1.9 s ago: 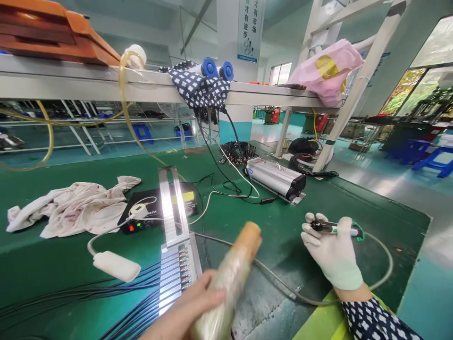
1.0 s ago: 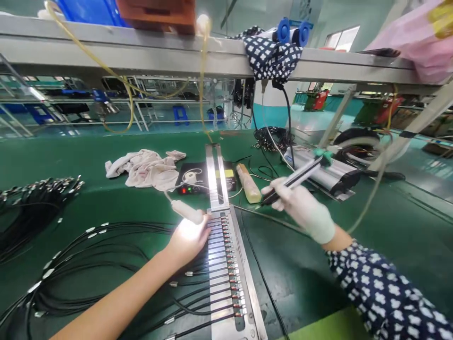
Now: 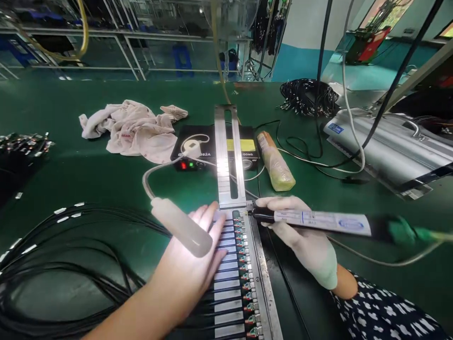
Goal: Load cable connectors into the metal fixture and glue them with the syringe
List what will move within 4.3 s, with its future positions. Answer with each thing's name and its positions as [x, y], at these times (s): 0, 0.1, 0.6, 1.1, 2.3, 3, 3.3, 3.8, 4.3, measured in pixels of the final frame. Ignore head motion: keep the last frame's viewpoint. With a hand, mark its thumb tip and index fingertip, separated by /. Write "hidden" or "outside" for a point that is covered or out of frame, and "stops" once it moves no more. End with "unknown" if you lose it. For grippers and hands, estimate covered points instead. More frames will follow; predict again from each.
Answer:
black glue syringe with white and blue label: [326, 222] [324, 240] [314, 252] [312, 249] [311, 245] [314, 246] [315, 247] [314, 242] [318, 245]
left hand: [225, 249]/[225, 215] [230, 267]/[227, 223] [231, 278]/[229, 228] [234, 277]/[231, 226] [232, 280]/[229, 227] [230, 280]/[230, 227] [228, 280]/[229, 228] [229, 280]/[229, 228] [218, 282]/[223, 235]
right hand: [272, 222]/[270, 209] [270, 233]/[268, 218] [264, 243]/[264, 227] [263, 240]/[262, 225] [265, 236]/[262, 222] [267, 236]/[264, 225] [266, 238]/[264, 225] [265, 234]/[263, 222] [271, 234]/[265, 221]

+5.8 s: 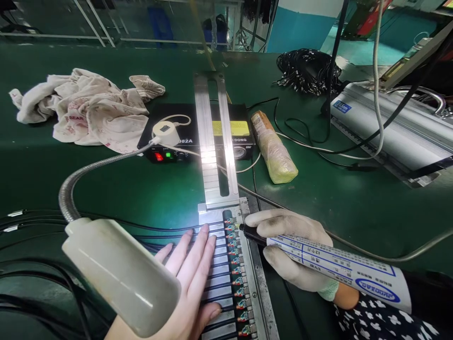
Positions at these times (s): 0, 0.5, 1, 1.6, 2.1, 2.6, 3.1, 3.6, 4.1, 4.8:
black glue syringe with white and blue label: [336, 265] [337, 265] [335, 263] [338, 263] [338, 260] [342, 276] [347, 292] [344, 284] stops

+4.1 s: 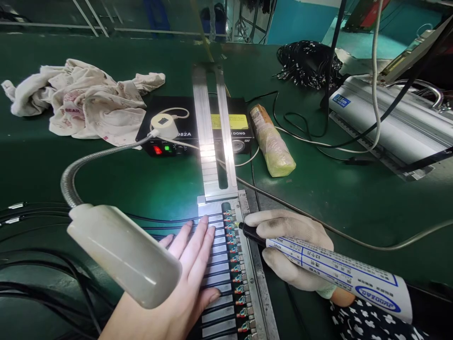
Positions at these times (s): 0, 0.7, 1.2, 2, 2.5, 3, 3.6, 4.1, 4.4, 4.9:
black glue syringe with white and blue label: [335, 270] [334, 267] [344, 289] [345, 288] [344, 287] [345, 286] [340, 280] [340, 276] [367, 309] [348, 299]
left hand: [214, 290]/[212, 232] [215, 289]/[212, 231] [213, 287]/[212, 232] [208, 287]/[212, 231] [209, 285]/[213, 231] [211, 287]/[213, 231] [213, 288]/[213, 231] [209, 288]/[212, 231] stops
right hand: [265, 254]/[261, 237] [264, 252]/[262, 232] [268, 267]/[267, 244] [269, 267]/[266, 247] [269, 269]/[266, 247] [269, 267]/[266, 246] [268, 263]/[264, 241] [267, 259]/[264, 239] [279, 278]/[276, 252] [270, 278]/[268, 255]

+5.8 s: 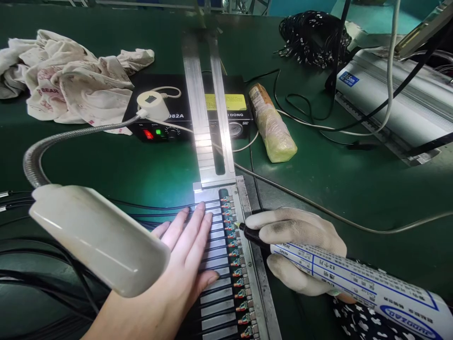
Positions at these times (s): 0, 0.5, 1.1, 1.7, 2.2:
black glue syringe with white and blue label: [354, 281] [351, 275] [364, 297] stops
right hand: [269, 261]/[266, 240] [268, 256]/[265, 234] [274, 272]/[270, 248] stops

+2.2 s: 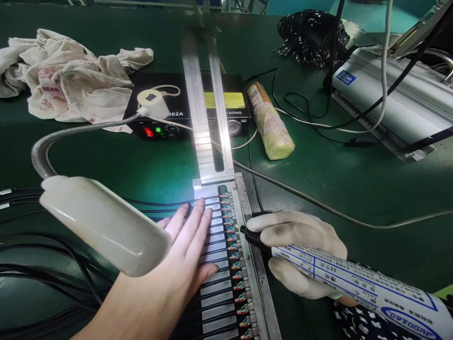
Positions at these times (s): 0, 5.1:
black glue syringe with white and blue label: [355, 282] [370, 328]
left hand: [204, 260]/[208, 212] [239, 320]/[228, 269]
right hand: [272, 262]/[267, 241] [278, 292]/[277, 272]

